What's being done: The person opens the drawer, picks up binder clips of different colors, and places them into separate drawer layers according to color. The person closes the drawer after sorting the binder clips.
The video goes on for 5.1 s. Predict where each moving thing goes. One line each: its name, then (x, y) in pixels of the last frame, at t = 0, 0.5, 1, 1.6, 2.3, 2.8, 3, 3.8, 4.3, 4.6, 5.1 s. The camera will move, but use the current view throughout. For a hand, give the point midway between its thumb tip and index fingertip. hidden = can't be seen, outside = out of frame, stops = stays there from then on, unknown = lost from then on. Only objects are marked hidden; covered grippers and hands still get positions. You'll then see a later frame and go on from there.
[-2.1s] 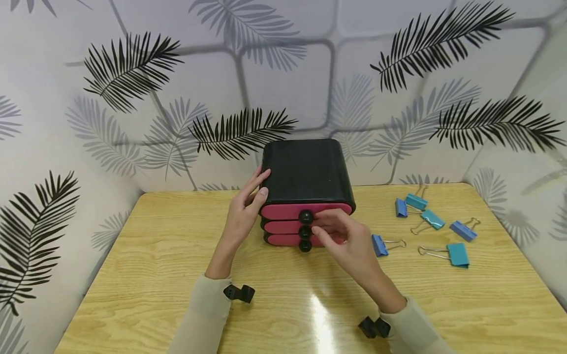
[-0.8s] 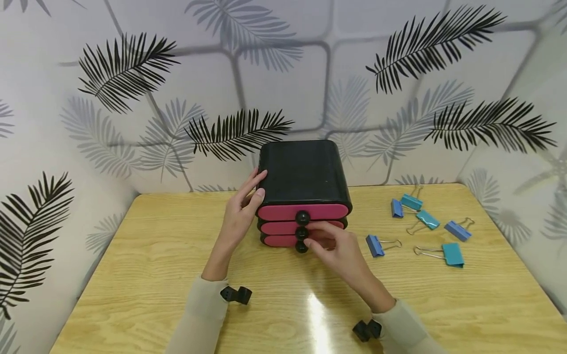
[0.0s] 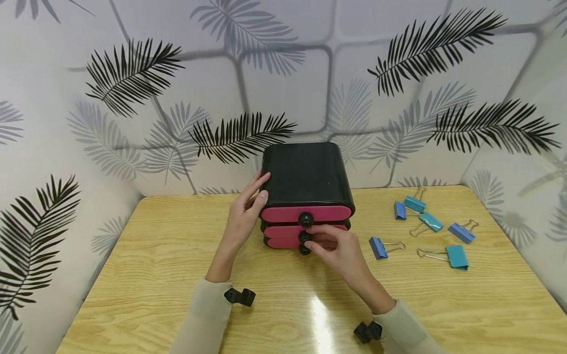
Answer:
pink drawer with black knob: (301, 233) (305, 236) (305, 242) (306, 247) (307, 253) stops
right hand: (305, 234) (306, 244) (307, 256) (307, 266) (307, 281) (307, 287) (308, 288) (324, 282) (352, 262) (364, 249) (376, 233)

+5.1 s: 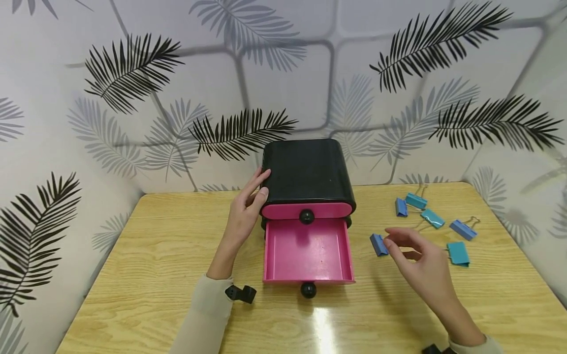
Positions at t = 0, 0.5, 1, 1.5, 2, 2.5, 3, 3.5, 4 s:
blue binder clip: (379, 245) (379, 245) (379, 245) (381, 245) (384, 244) (387, 239) (386, 233) stops

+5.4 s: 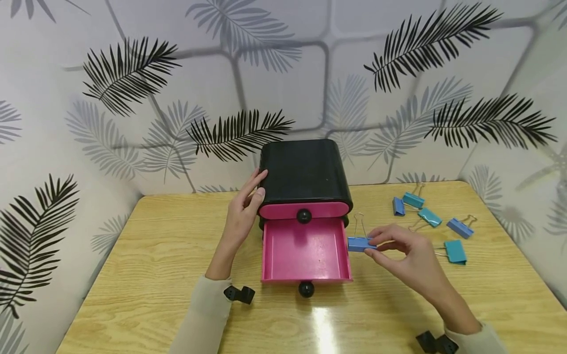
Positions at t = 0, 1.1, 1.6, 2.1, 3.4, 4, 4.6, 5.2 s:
blue binder clip: (361, 244) (336, 255) (323, 257) (308, 261) (282, 264) (280, 267) (280, 270) (282, 272)
right hand: (363, 244) (340, 255) (328, 256) (314, 257) (289, 259) (288, 262) (287, 263) (294, 253)

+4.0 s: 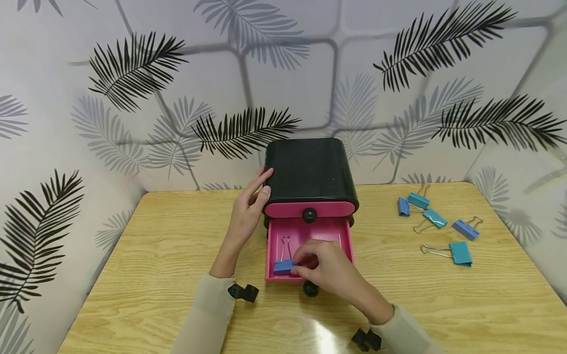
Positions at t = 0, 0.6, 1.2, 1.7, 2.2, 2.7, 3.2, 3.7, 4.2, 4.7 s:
right hand: (293, 262) (292, 262) (299, 253) (314, 245) (327, 236) (346, 227) (368, 213) (377, 207) (388, 200) (394, 198)

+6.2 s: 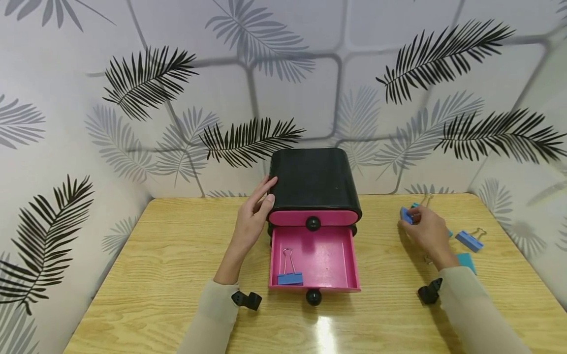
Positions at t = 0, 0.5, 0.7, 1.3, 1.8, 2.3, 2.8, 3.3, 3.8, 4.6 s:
blue binder clip: (408, 216) (412, 215) (415, 213) (419, 210) (418, 212) (417, 214) (415, 215) (418, 216) (413, 217) (393, 222)
right hand: (395, 214) (401, 214) (405, 212) (413, 208) (411, 211) (411, 213) (410, 216) (412, 216) (406, 218) (391, 228)

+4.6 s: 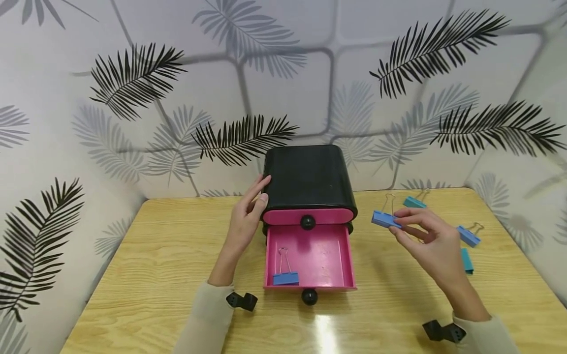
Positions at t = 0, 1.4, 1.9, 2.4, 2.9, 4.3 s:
blue binder clip: (385, 220) (351, 257) (333, 263) (319, 267) (312, 272) (310, 279)
right hand: (386, 225) (356, 260) (339, 264) (325, 268) (319, 270) (315, 269)

